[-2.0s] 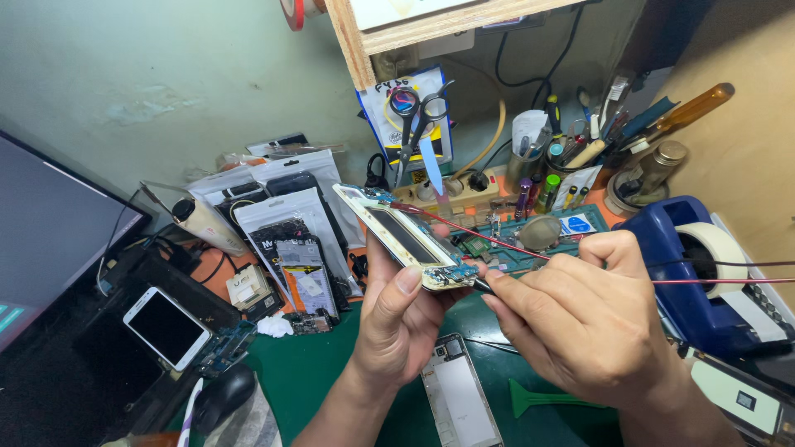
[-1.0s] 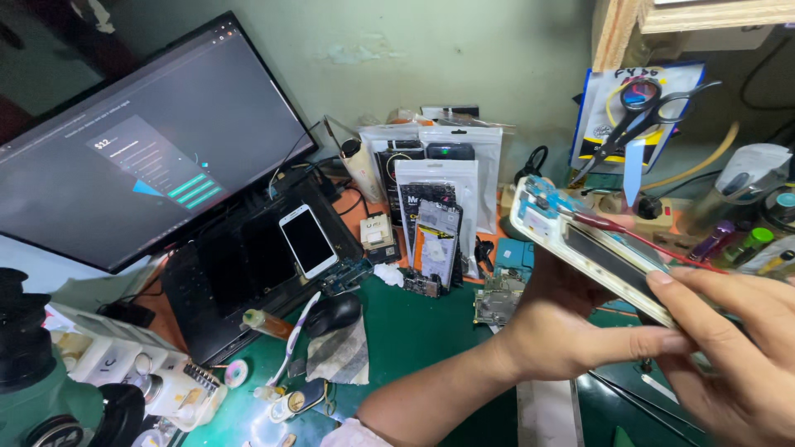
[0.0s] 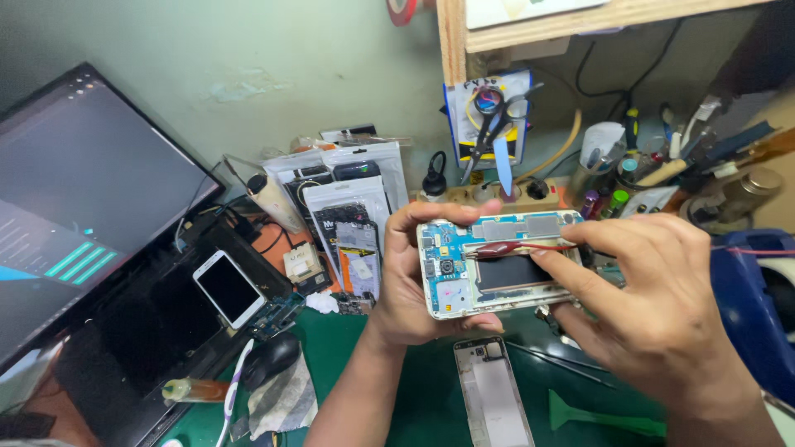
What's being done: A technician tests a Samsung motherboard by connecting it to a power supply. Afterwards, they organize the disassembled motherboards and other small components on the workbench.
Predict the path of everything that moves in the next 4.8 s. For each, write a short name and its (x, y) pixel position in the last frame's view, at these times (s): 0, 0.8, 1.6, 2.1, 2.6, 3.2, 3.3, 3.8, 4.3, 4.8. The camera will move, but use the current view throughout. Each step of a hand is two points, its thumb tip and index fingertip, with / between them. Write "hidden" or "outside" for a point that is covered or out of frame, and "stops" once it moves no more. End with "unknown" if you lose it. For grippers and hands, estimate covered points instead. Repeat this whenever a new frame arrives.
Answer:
white phone frame with blue motherboard: (499, 262) (534, 298) (536, 311) (536, 316) (539, 324) (544, 327) (547, 321) (546, 328) (546, 331) (538, 324)
metal tweezers with red perforated grip: (562, 364) hidden (593, 399) outside outside outside outside outside outside outside
red alligator clip lead: (498, 250) (535, 288) (530, 299) (527, 305) (533, 311) (532, 311) (532, 308) (529, 313) (527, 316) (525, 305)
black alligator clip lead: hidden hidden (705, 294) (644, 290) (649, 302) (658, 300) (656, 293) (657, 310) (652, 314) hidden
left hand: (482, 332)/(442, 217) (529, 372)/(484, 271) (526, 387)/(478, 283) (535, 396)/(487, 331) (527, 378)/(491, 332) (530, 378)/(493, 332) (531, 373)/(493, 331) (525, 370)/(493, 332) (524, 376)/(491, 333) (535, 354)/(495, 314)
right hand: (558, 284)/(542, 258) (556, 369)/(553, 358) (592, 414)/(597, 414) outside (535, 440)/(547, 424) (529, 436)/(517, 413) (532, 437)/(515, 408) outside/(510, 412) outside/(508, 414) (541, 414)/(518, 384)

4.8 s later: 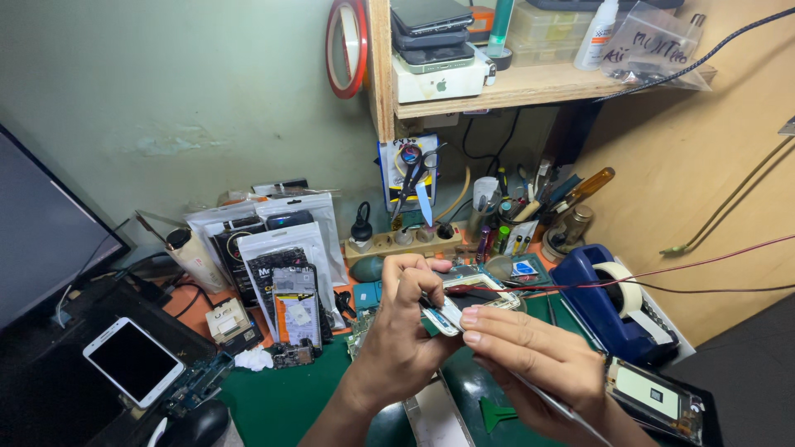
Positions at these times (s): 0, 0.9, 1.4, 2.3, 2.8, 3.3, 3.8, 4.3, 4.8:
white phone frame with blue motherboard: (471, 303) (458, 300) (464, 291) (458, 291) (456, 292) (454, 286) (424, 277) (436, 270) (443, 276)
metal tweezers with red perforated grip: (547, 397) (539, 356) (543, 383) (543, 399) (551, 359) (549, 359) (517, 365) (519, 350) (526, 353)
red alligator clip lead: (460, 291) (458, 287) (461, 282) (451, 284) (451, 282) (449, 281) (410, 274) (425, 268) (431, 275)
left hand: (472, 327)/(440, 301) (468, 316)/(436, 296) (472, 316)/(431, 279) (465, 321)/(425, 298) (469, 313)/(432, 295) (465, 314)/(427, 295) (433, 312)/(385, 292) (444, 297)/(410, 285) (455, 307)/(419, 289)
right hand: (484, 361)/(466, 340) (476, 336)/(459, 319) (484, 351)/(463, 331) (480, 364)/(469, 344) (487, 343)/(466, 324) (481, 339)/(463, 322) (455, 350)/(434, 324) (459, 330)/(437, 313) (459, 334)/(442, 316)

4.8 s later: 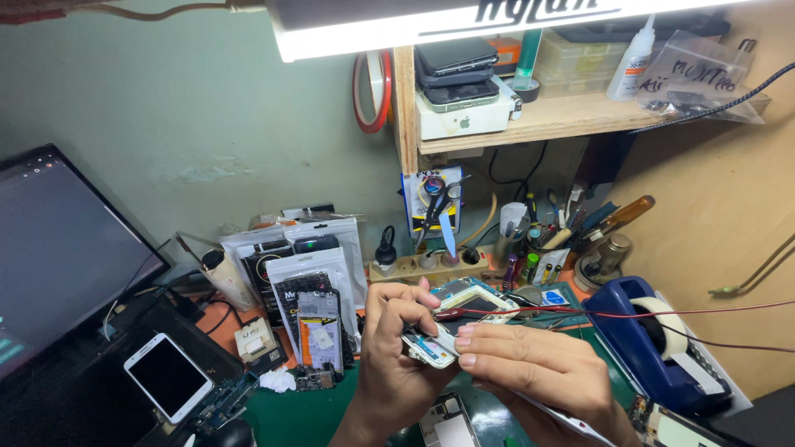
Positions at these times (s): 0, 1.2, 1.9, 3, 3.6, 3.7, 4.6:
white phone frame with blue motherboard: (462, 318) (450, 317) (460, 320) (464, 343) (450, 331) (441, 320) (416, 306)
metal tweezers with red perforated grip: (547, 411) (532, 416) (541, 421) (521, 389) (611, 402) (604, 409) (608, 354)
red alligator clip lead: (450, 315) (441, 314) (447, 318) (461, 340) (438, 328) (429, 318) (408, 298)
black alligator clip lead: (522, 303) (502, 297) (521, 303) hidden (528, 313) (523, 314) hidden
left hand: (473, 351)/(436, 330) (452, 340)/(421, 327) (466, 348)/(431, 336) (470, 395)/(422, 369) (448, 377)/(398, 348) (441, 361)/(386, 331) (409, 341)/(361, 298)
right hand: (476, 384)/(458, 363) (471, 388)/(455, 366) (477, 392)/(455, 372) (484, 348)/(478, 318) (554, 344)/(559, 325) (549, 356)/(556, 357) (541, 322)/(538, 299)

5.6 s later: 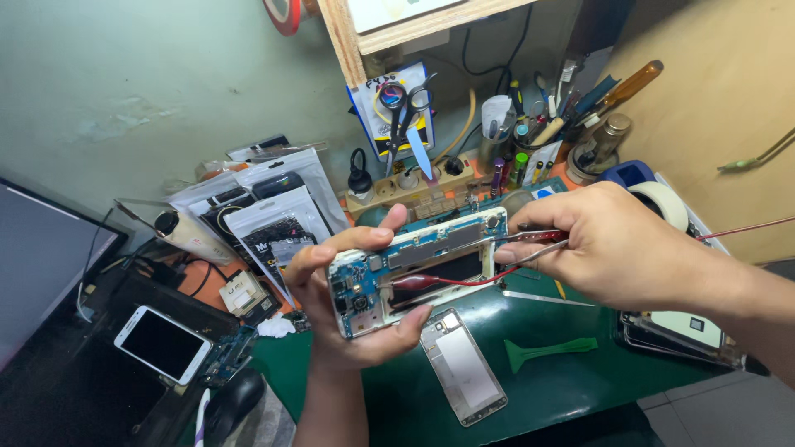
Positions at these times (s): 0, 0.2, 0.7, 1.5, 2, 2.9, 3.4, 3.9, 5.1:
white phone frame with blue motherboard: (420, 268) (420, 262) (409, 264) (475, 231) (472, 240) (474, 242) (474, 242) (473, 242) (477, 251)
metal tweezers with red perforated grip: (537, 242) (540, 241) (537, 219) (563, 178) (560, 192) (619, 211) (610, 221) (611, 226) (558, 327)
red alligator clip lead: (412, 282) (419, 274) (411, 278) (453, 248) (444, 259) (443, 261) (443, 262) (440, 261) (464, 256)
left hand: (423, 316)/(335, 262) (428, 301)/(356, 246) (423, 301)/(346, 268) (454, 321)/(415, 229) (454, 272)/(445, 218) (457, 272)/(443, 218) (464, 270)/(443, 219) (458, 268)/(438, 220) (468, 325)/(443, 250)
right hand: (503, 257)/(509, 255) (504, 246)/(509, 252) (530, 246)/(534, 241) (537, 215)/(512, 205) (570, 219)/(561, 197) (580, 228)/(572, 219) (586, 215)/(575, 222) (585, 219)/(575, 226) (524, 267)/(530, 250)

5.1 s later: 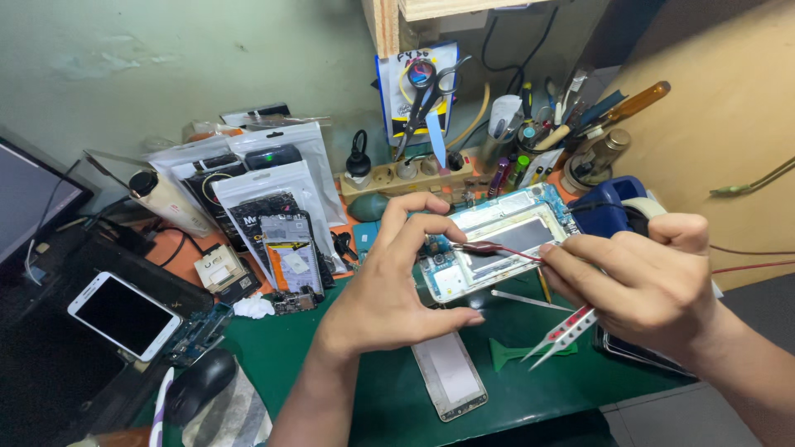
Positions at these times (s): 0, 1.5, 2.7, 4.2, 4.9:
white phone frame with blue motherboard: (494, 245) (453, 238) (456, 247) (459, 252) (468, 244)
metal tweezers with red perforated grip: (571, 328) (565, 359) (573, 357) (554, 371) (555, 372)
red alligator clip lead: (481, 248) (464, 234) (467, 248) stops
black alligator clip lead: hidden hidden (513, 218) (534, 203) (529, 184)
left hand: (477, 319)/(461, 239) (449, 280)/(419, 242) (459, 282)/(425, 255) (455, 305)/(418, 270) (448, 303)/(415, 267)
right hand: (542, 265)/(549, 248) (471, 317)/(464, 282) (493, 331)/(470, 302) (483, 337)/(471, 315) (481, 336)/(468, 311)

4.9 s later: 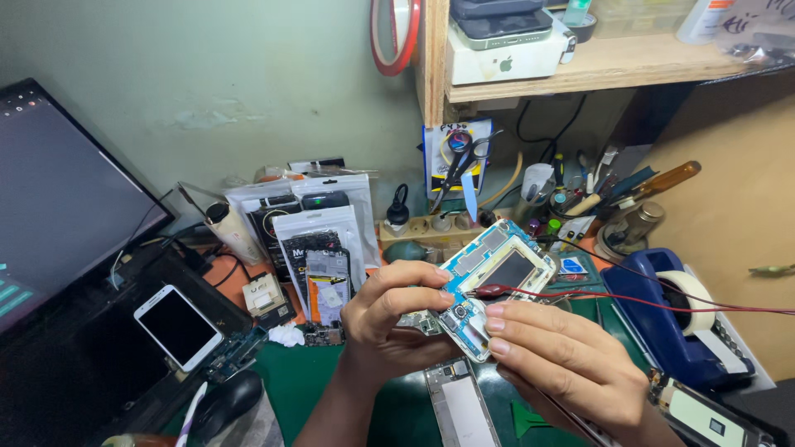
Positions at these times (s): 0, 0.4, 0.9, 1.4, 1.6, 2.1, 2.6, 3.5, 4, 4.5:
white phone frame with blue motherboard: (492, 286) (492, 286) (495, 290) (498, 300) (493, 307) (507, 316) (509, 326) stops
metal tweezers with red perforated grip: (566, 412) (563, 417) hidden hidden hidden (564, 352) (561, 355) (568, 352) stops
red alligator clip lead: (493, 292) (493, 293) (496, 300) (498, 307) (493, 303) (498, 305) (498, 317) (501, 324) stops
black alligator clip lead: (549, 238) (549, 236) (554, 240) (569, 259) (569, 280) hidden hidden hidden hidden hidden
left hand: (471, 339)/(443, 301) (470, 346)/(444, 304) (465, 347)/(445, 311) (471, 351)/(449, 313) (480, 370)/(442, 301) (475, 372)/(458, 305) (477, 384)/(464, 318) (477, 392)/(467, 329) (478, 392)/(467, 328) (480, 346)/(489, 322)
right hand: (499, 371)/(488, 345) (496, 378)/(485, 351) (501, 385)/(484, 361) (496, 395)/(487, 365) (542, 396)/(537, 362) (523, 327)/(512, 315) (517, 327)/(506, 304) (522, 333)/(511, 316) (521, 332)/(511, 318) (515, 334)/(507, 314)

